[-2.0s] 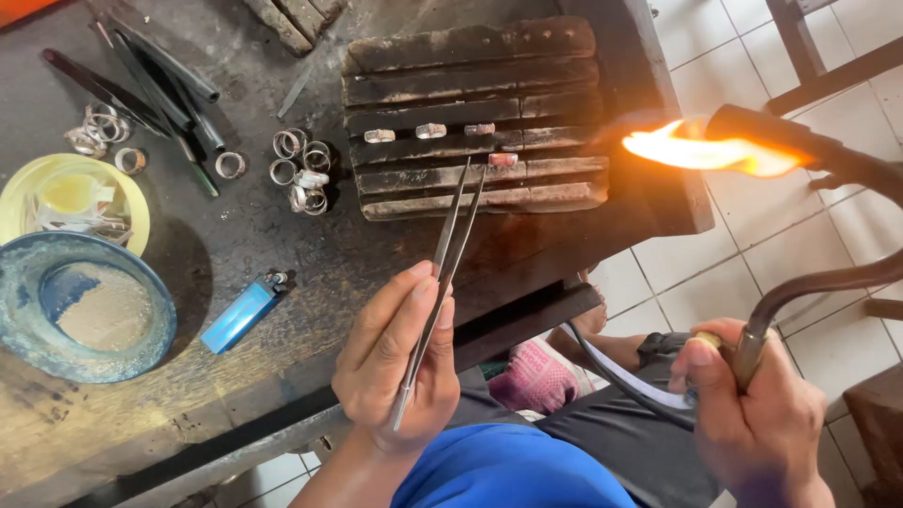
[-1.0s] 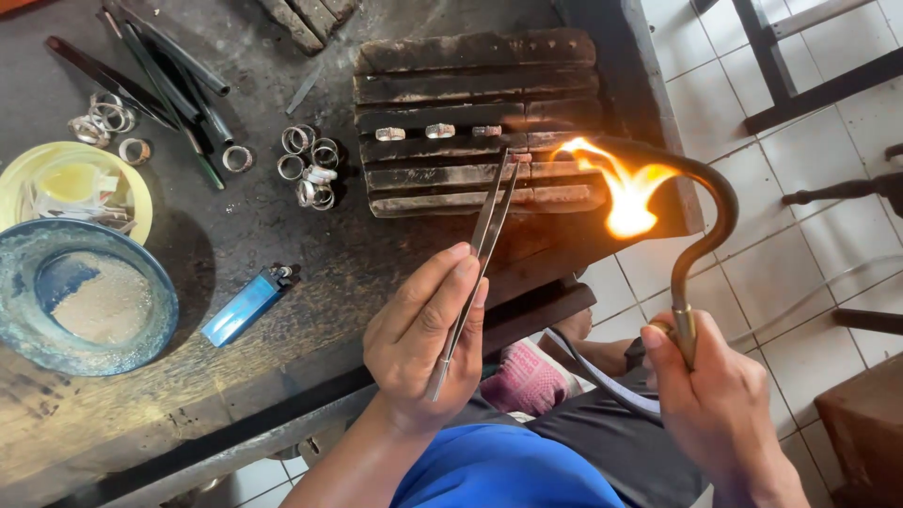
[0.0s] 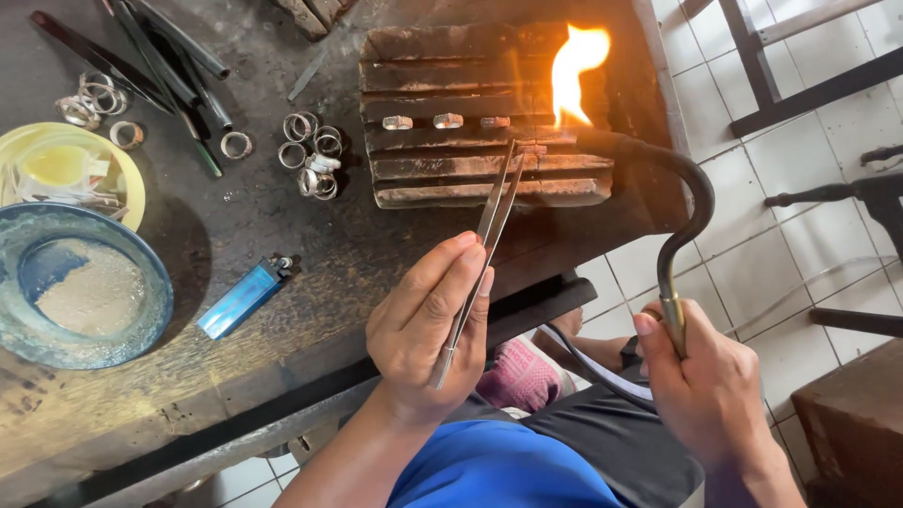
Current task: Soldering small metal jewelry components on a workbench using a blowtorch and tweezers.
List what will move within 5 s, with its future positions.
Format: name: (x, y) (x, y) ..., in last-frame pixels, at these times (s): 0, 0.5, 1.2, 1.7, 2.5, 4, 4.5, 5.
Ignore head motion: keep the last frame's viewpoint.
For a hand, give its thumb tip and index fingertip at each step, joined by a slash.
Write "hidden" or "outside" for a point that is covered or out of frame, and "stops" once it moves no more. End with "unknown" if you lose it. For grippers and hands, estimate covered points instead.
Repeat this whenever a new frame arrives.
metal tweezers: (481, 260) (480, 259) (477, 260) (479, 259) (462, 257) (473, 267) (486, 255) (446, 251)
curved-neck blowtorch: (701, 207) (720, 227) (733, 234) (735, 234) (747, 233) (728, 237) (721, 239) (740, 242)
left hand: (483, 273)/(478, 252) (484, 276)/(478, 256) (483, 273)/(477, 252) (485, 273)/(480, 253) (470, 271)/(462, 242) (478, 281)/(473, 261) (490, 269)/(488, 247) (454, 266)/(444, 237)
right hand: (649, 323)/(649, 333) (649, 336)/(654, 338) (649, 341)/(652, 343) (652, 341)/(655, 343) (663, 344)/(665, 344) (664, 350)/(668, 350) (656, 348)/(662, 346) (667, 349)/(669, 351)

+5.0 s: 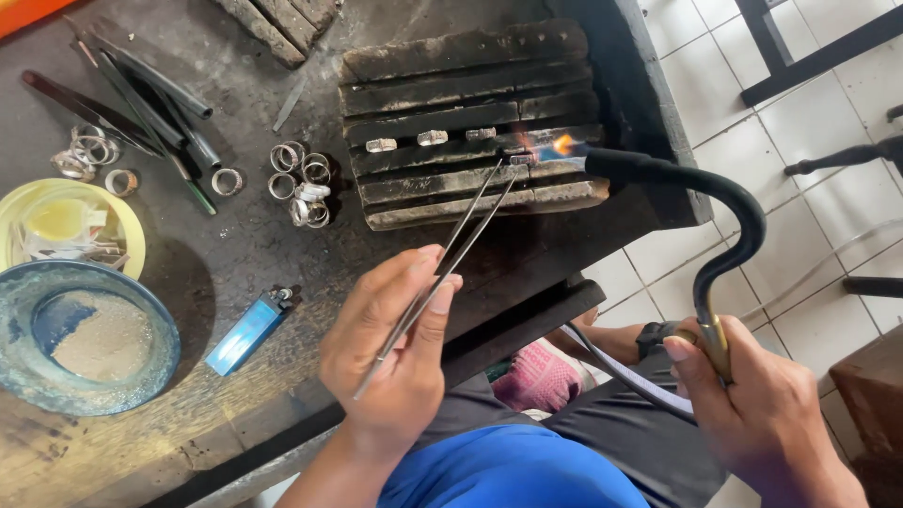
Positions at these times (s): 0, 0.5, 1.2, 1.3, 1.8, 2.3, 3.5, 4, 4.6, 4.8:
metal tweezers: (436, 278) (405, 248) (415, 257) (419, 257) (421, 255) (426, 250) (427, 251) (426, 251) stops
curved-neck blowtorch: (752, 231) (793, 240) (772, 255) (747, 263) (771, 260) (757, 259) (720, 252) (756, 252) (710, 244) (715, 245)
left hand: (446, 291)/(432, 265) (412, 266)/(406, 241) (424, 273)/(415, 249) (428, 274)/(419, 250) (428, 274)/(422, 248) (432, 269)/(427, 243) (431, 265)/(427, 243) (432, 269)/(427, 243) (429, 272)/(424, 246) (430, 275)/(420, 247)
right hand: (683, 349)/(686, 350) (726, 350)/(733, 339) (695, 365)/(701, 358) (693, 370)/(700, 366) (696, 369)/(708, 358) (684, 370)/(699, 352) (670, 356)/(686, 354) (678, 362)/(686, 346) (669, 358)/(691, 368) (675, 366)/(704, 375)

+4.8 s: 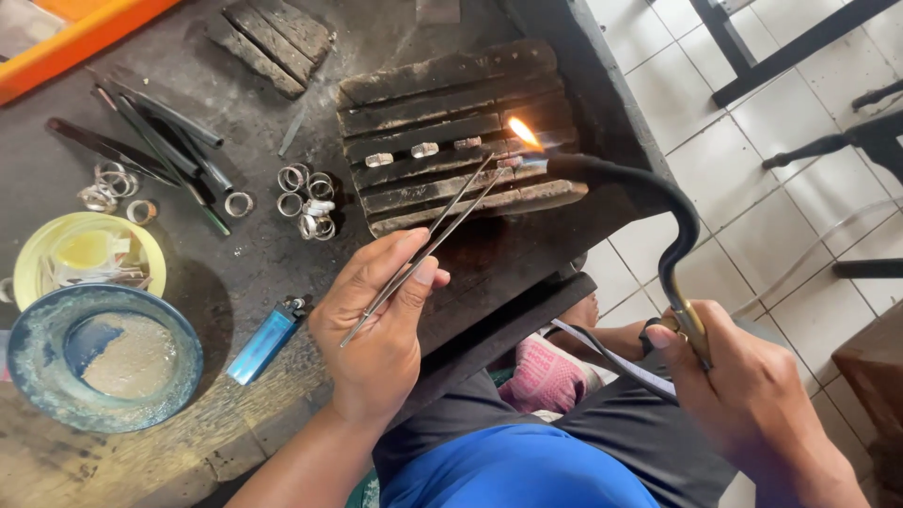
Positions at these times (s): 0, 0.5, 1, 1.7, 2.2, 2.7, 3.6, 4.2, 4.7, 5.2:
curved-neck blowtorch: (689, 226) (698, 225) (708, 228) (710, 233) (720, 231) (710, 229) (708, 229) (714, 226) (708, 228) (733, 226)
right hand: (665, 340)/(692, 347) (668, 336)/(702, 354) (667, 339)/(677, 336) (663, 338)/(671, 330) (664, 341)/(675, 336) (665, 341)/(673, 334) (664, 338)/(677, 342) (664, 336)/(670, 335) (661, 337)/(665, 334) (671, 336)/(678, 338)

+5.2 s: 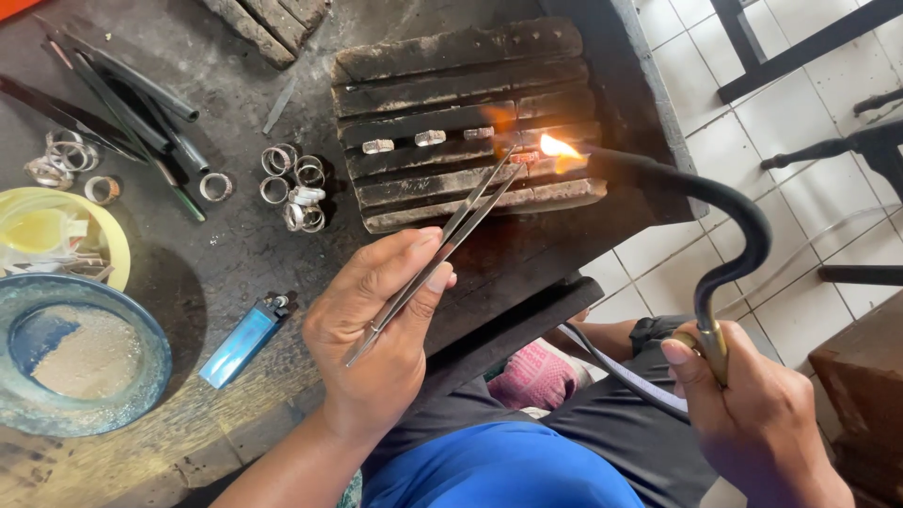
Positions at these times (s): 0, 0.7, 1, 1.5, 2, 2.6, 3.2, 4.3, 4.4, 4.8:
curved-neck blowtorch: (756, 240) (736, 253) (739, 253) (745, 251) (740, 253) (741, 253) (739, 253) (761, 249) (760, 248) (730, 255)

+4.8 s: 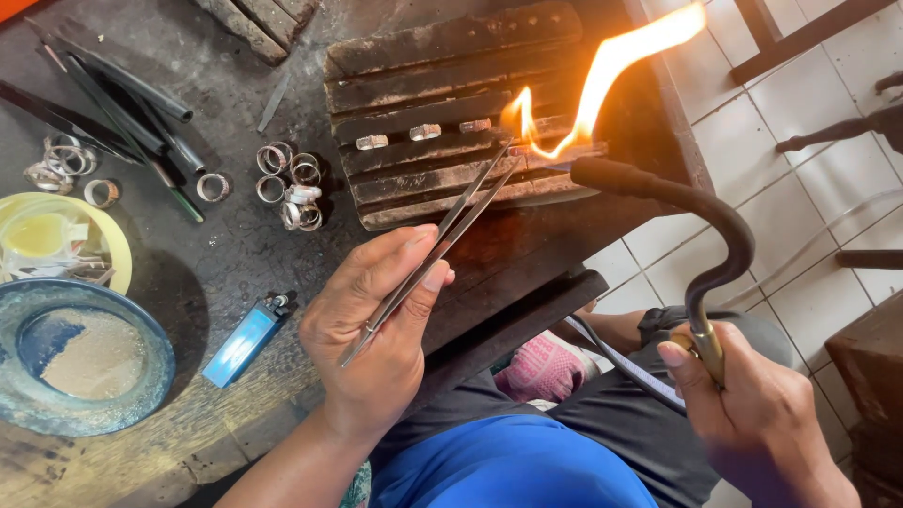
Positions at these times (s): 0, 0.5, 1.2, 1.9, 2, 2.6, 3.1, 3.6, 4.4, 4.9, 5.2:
curved-neck blowtorch: (739, 246) (777, 247) (760, 244) (763, 243) (761, 243) (755, 248) (754, 249) (763, 245) (759, 247) (760, 248) (796, 243)

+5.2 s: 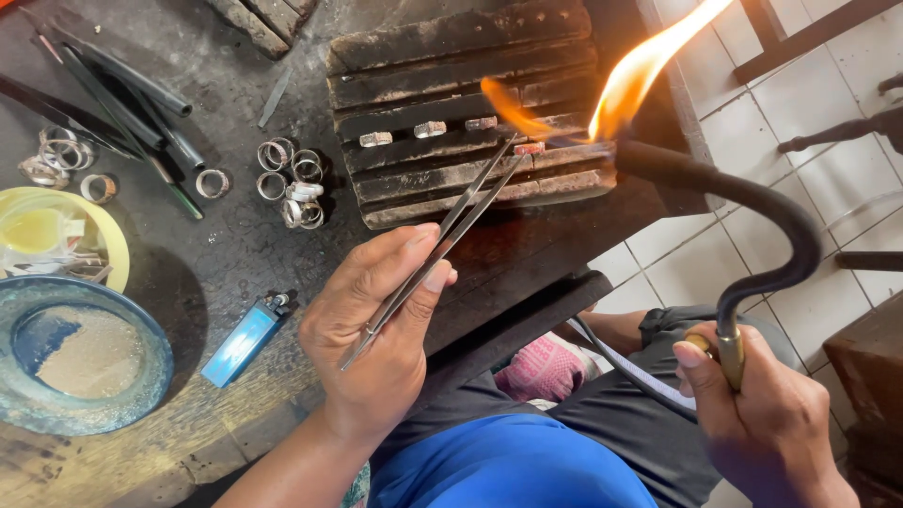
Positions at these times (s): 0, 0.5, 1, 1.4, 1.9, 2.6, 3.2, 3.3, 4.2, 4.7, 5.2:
metal tweezers: (433, 253) (434, 263) (455, 284) (473, 286) (477, 284) stops
curved-neck blowtorch: (806, 246) (754, 252) outside (748, 254) (787, 254) (782, 246) (754, 252) (755, 252) (759, 253) (768, 254) (771, 252)
left hand: (442, 268)/(432, 243) (444, 277)/(434, 253) (461, 305)/(445, 284) (481, 306)/(466, 285) (484, 299)/(475, 279) stops
right hand: (693, 352)/(696, 346) (675, 357)/(679, 349) (715, 340)/(708, 337) (671, 349)/(673, 346) (677, 350)/(679, 342) (689, 353)/(691, 348) (679, 357)/(682, 347) (680, 356)/(683, 346) (679, 356)/(680, 351) (685, 357)/(687, 353) (686, 357)/(691, 348)

